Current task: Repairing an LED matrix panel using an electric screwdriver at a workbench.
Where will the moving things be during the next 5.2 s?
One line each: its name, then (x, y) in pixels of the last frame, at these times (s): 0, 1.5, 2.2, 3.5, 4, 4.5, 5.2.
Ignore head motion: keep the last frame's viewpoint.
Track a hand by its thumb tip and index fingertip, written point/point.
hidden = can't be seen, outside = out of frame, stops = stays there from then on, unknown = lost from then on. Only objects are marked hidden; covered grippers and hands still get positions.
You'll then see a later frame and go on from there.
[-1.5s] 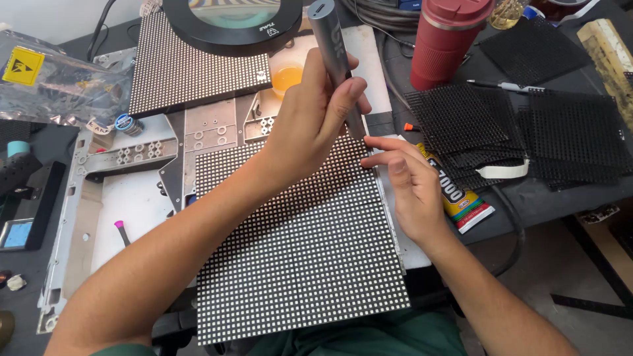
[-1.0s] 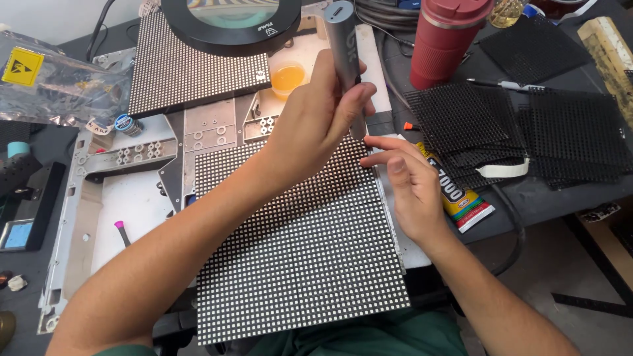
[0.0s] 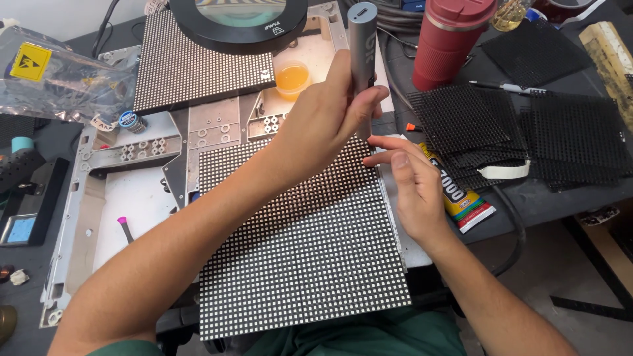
grey electric screwdriver: (363, 69) (305, 53) (364, 100) (367, 104) (375, 106) stops
left hand: (380, 92)/(364, 88) (329, 64)/(320, 70) (385, 124)/(358, 117) (386, 123)/(365, 117) (393, 131)/(372, 119) (395, 131)/(371, 117) (396, 137)/(369, 120)

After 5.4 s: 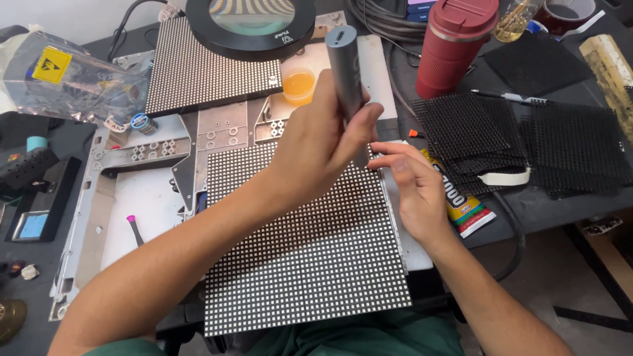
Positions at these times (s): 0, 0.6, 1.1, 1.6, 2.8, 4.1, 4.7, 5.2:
grey electric screwdriver: (349, 94) (331, 106) (335, 113) (342, 122) (295, 100) (296, 123) (301, 126) (303, 126)
left hand: (370, 113)/(362, 100) (353, 119)/(343, 116) (357, 127)/(342, 122) (363, 134)/(348, 123) (321, 119)/(316, 111) (320, 138)/(312, 130) stops
right hand: (399, 159)/(370, 165) (377, 163)/(369, 165) (380, 163)/(369, 165) (379, 164)/(370, 164) (374, 166)/(368, 164) stops

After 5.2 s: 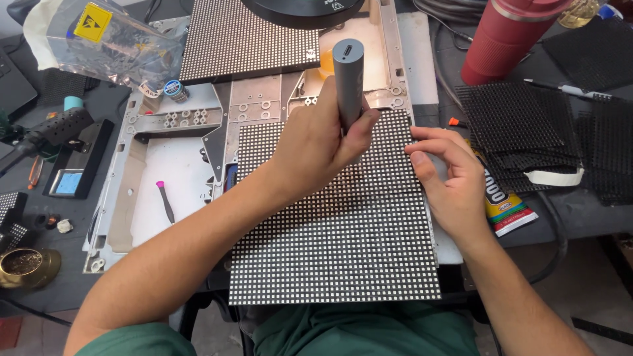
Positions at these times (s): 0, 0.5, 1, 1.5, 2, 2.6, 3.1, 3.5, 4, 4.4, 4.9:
grey electric screwdriver: (350, 101) (345, 120) (361, 143) (361, 143) (360, 149) (360, 152) (361, 153) (361, 153) (362, 155) (344, 117) (393, 124)
left hand: (372, 118)/(358, 108) (367, 145)/(364, 140) (382, 164)/(374, 151) (383, 162)/(374, 150) (381, 166)/(371, 151) (380, 172)/(374, 159) (382, 172)/(376, 157) (381, 173)/(373, 159) (381, 174)/(373, 162) (388, 139)/(389, 144) (421, 143)/(415, 138)

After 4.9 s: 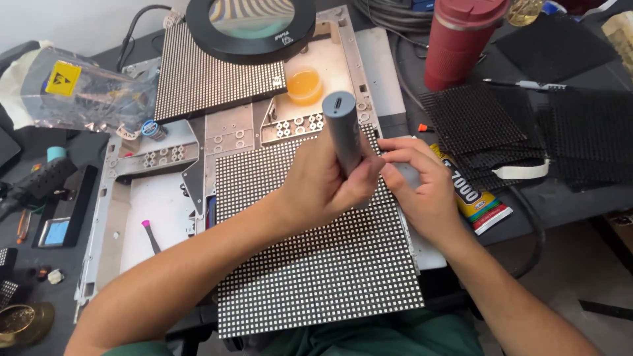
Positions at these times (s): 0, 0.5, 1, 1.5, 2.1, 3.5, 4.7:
grey electric screwdriver: (347, 146) (346, 140) (347, 146) (351, 148) (357, 152) (398, 127) (398, 137)
left hand: (375, 162)/(371, 156) (371, 147)/(364, 142) (371, 154)/(364, 149) (376, 157)/(371, 149) (378, 162)/(368, 153) (420, 152)/(404, 133) (421, 158)/(398, 139)
right hand: (381, 165)/(380, 163) (383, 164)/(379, 164) (384, 164)/(380, 165) (384, 164)/(380, 165) (384, 164)/(380, 162) (390, 168)/(387, 147) (391, 168)/(386, 150)

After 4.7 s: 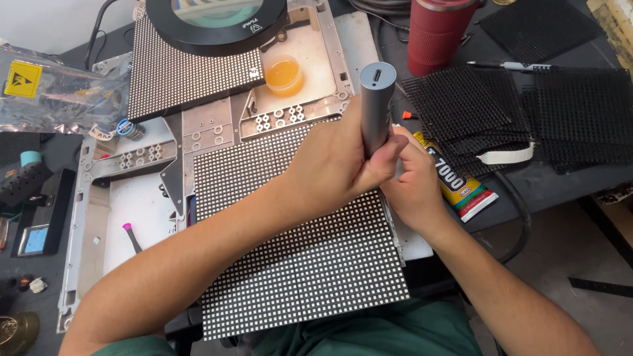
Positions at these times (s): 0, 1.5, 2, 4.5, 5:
grey electric screwdriver: (375, 126) (364, 130) (369, 137) (315, 110) (298, 118)
left hand: (399, 147)/(376, 128) (391, 153)/(379, 138) (395, 160)/(378, 140) (353, 135)/(356, 152) (331, 141)/(337, 149)
right hand: (372, 158)/(367, 139) (373, 160)/(366, 146) (370, 158)/(366, 151) (257, 257)/(262, 260) unknown

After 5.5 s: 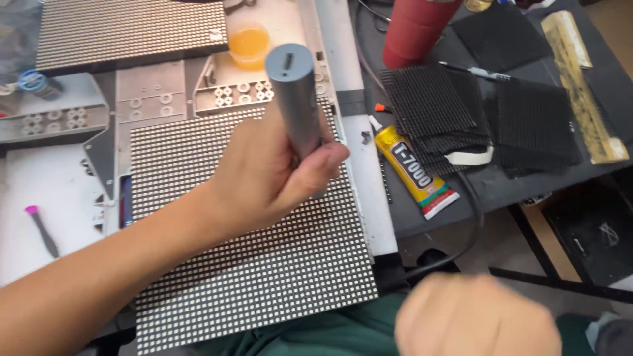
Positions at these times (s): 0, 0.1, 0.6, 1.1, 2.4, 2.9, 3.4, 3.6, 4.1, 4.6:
grey electric screwdriver: (302, 121) (301, 121) (311, 123) (312, 121) (317, 130) (332, 135) (337, 136) (337, 134) (340, 134) (233, 120)
left hand: (332, 154)/(323, 139) (332, 155)/(321, 140) (335, 154)/(317, 135) (340, 155)/(324, 130) (342, 163)/(326, 130) (354, 166)/(338, 112) (355, 172)/(340, 122) (354, 171)/(339, 123) (353, 171)/(337, 129) (270, 153)/(265, 146)
right hand: (307, 281)/(312, 296) (356, 261)/(360, 276) (348, 195)/(339, 190) (345, 201)/(341, 191) (346, 201)/(344, 196) (351, 198)/(377, 210) (343, 184)/(351, 174) (342, 189)/(345, 181) (336, 198)/(331, 177) (332, 201)/(329, 199)

